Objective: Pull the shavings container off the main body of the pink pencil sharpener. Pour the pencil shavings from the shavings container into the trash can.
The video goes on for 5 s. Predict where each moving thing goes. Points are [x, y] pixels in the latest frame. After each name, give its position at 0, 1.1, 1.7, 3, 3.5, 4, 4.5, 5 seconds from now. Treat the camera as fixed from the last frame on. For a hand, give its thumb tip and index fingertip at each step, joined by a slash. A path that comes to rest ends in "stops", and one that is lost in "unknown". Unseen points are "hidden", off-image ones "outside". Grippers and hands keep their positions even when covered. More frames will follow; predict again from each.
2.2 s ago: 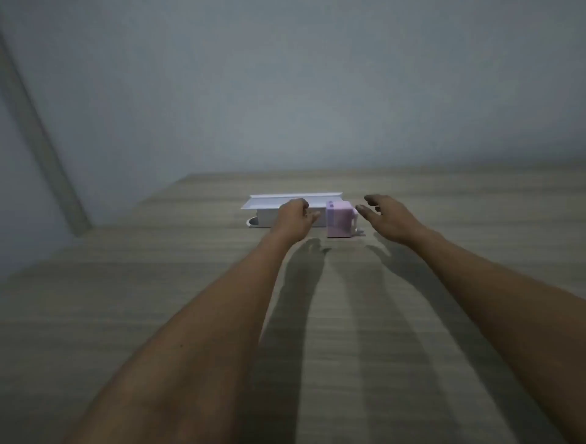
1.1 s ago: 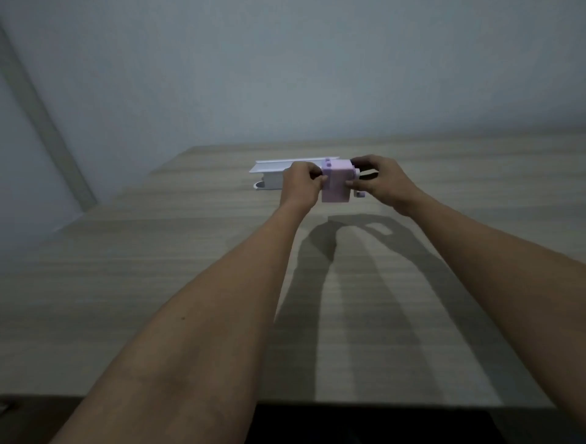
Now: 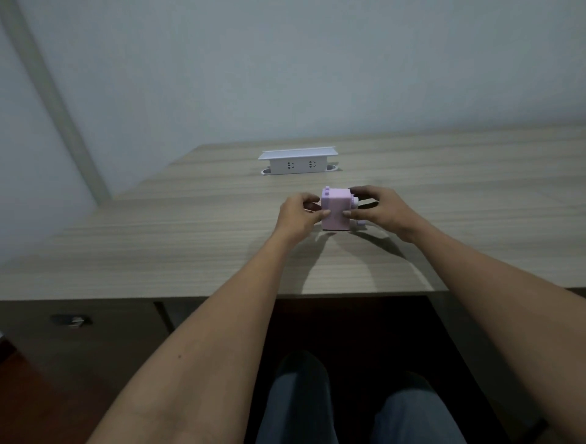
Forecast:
translucent pink shavings container: hidden [297, 218] [362, 165] outside outside outside outside outside
left hand: [327, 216]/[317, 204] [293, 226]/[287, 212] [359, 180]/[351, 164] outside outside outside outside outside
right hand: [347, 215]/[349, 191] [348, 219]/[346, 197] [381, 175]/[381, 156] outside outside outside outside outside

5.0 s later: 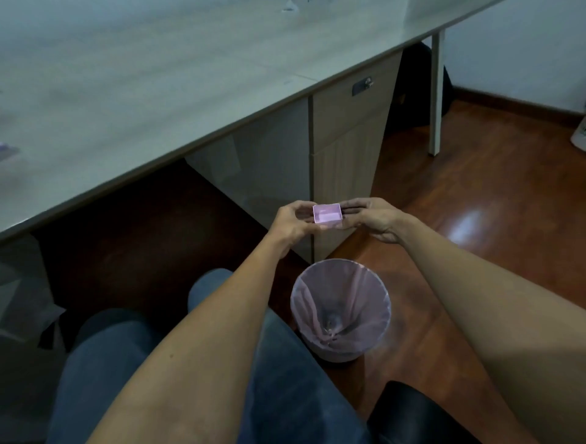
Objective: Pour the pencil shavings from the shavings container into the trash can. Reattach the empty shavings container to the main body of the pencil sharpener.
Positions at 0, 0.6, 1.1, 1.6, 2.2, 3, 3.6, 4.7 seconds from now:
translucent pink shavings container: [327, 214] [266, 66] outside outside outside outside outside hidden
left hand: [324, 232]/[315, 211] [265, 90]/[253, 66] outside outside outside outside outside outside
right hand: [340, 232]/[335, 212] [287, 96]/[275, 67] [2, 10]/outside outside outside outside outside outside

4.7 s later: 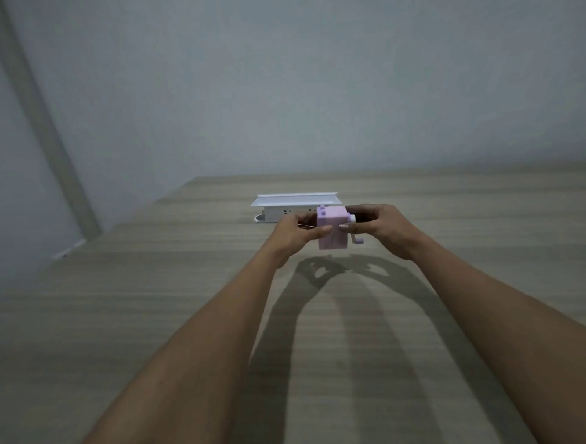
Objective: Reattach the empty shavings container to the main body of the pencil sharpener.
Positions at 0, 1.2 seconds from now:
pink pencil sharpener body: [333, 227] [334, 213]
left hand: [329, 230]/[327, 218] [332, 217]/[319, 208]
right hand: [344, 230]/[340, 212] [341, 218]/[346, 205]

